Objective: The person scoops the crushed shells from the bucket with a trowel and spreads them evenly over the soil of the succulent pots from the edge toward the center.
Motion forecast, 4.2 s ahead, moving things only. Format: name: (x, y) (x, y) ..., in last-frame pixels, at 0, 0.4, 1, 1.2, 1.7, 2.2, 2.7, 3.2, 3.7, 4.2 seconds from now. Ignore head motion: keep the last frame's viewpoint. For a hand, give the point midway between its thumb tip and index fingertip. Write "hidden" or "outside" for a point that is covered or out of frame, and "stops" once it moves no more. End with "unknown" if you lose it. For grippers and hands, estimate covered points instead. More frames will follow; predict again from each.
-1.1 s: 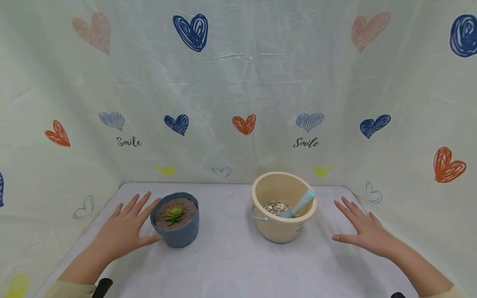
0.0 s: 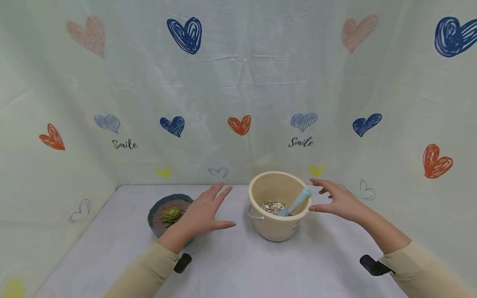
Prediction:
light blue trowel: (294, 204) (294, 204) (293, 204) (294, 204) (294, 196) (287, 198) (285, 203) (283, 203) (284, 201) (286, 200)
left hand: (230, 207) (248, 205) (256, 196) stops
right hand: (310, 195) (299, 195) (296, 200) (298, 199) (302, 190) (297, 198) (294, 199) (295, 195) (298, 191) (304, 191)

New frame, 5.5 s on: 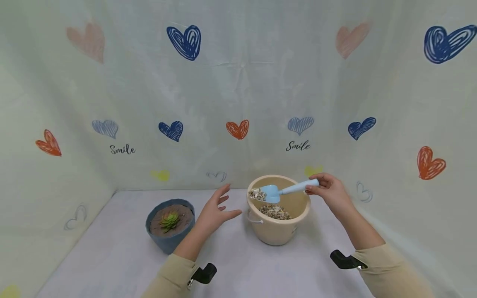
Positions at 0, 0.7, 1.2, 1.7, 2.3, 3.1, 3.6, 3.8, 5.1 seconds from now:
light blue trowel: (283, 191) (235, 192) (206, 200) (189, 203) (183, 206) (177, 204) (175, 204) (174, 203) (169, 203)
left hand: (232, 198) (179, 197) (156, 210) (149, 222) (153, 221) stops
right hand: (307, 183) (257, 181) (227, 188) (208, 191) (198, 193) (187, 189) (181, 188) (180, 187) (171, 190)

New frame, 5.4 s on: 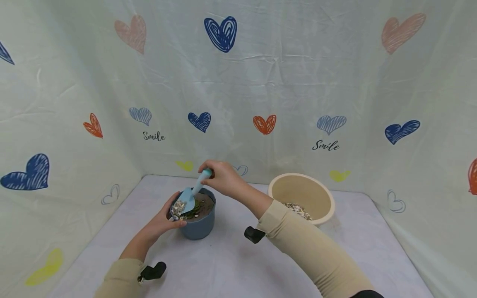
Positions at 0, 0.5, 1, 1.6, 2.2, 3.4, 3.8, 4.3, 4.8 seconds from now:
light blue trowel: (195, 191) (193, 191) (192, 192) (191, 192) (190, 192) (238, 177) (272, 180) (309, 188) (311, 198)
right hand: (196, 179) (195, 179) (194, 180) (192, 181) (191, 181) (253, 172) (297, 176) (333, 188) (327, 198)

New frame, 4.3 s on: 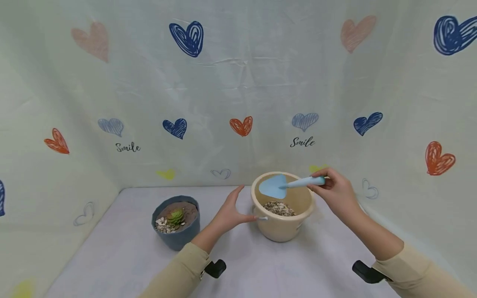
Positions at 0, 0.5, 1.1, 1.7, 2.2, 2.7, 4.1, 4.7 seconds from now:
light blue trowel: (288, 185) (291, 194) (289, 197) (282, 203) (282, 203) (286, 200) (290, 191) (259, 188)
left hand: (248, 201) (259, 197) unknown
right hand: (310, 183) (306, 193) (297, 194) (291, 201) (292, 196) (302, 192) (314, 185) (282, 181)

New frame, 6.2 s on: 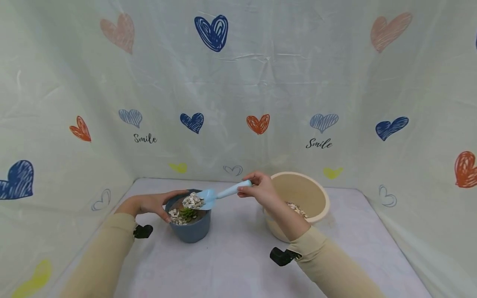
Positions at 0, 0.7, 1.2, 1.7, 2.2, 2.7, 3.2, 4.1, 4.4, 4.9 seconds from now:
light blue trowel: (218, 195) (207, 198) (202, 198) (198, 198) stops
right hand: (237, 186) (224, 186) (215, 185) (209, 184) (204, 183) stops

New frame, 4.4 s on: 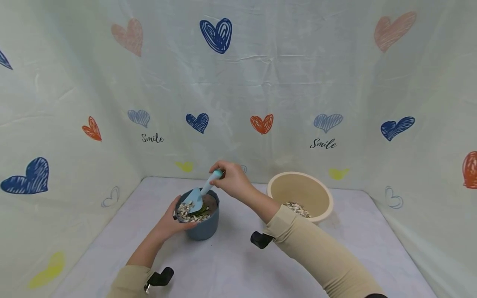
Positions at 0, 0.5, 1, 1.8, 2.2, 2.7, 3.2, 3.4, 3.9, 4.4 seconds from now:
light blue trowel: (201, 193) (201, 193) (200, 193) (201, 192) (202, 193) (203, 194) (216, 192) (230, 189) (279, 184) (308, 192)
left hand: (184, 211) (184, 208) (185, 207) (184, 210) (185, 210) (187, 210) (187, 208) (195, 201) (241, 198) (273, 198)
right hand: (206, 179) (206, 179) (205, 177) (206, 178) (206, 180) (205, 185) (228, 184) (249, 183) (303, 185) (328, 194)

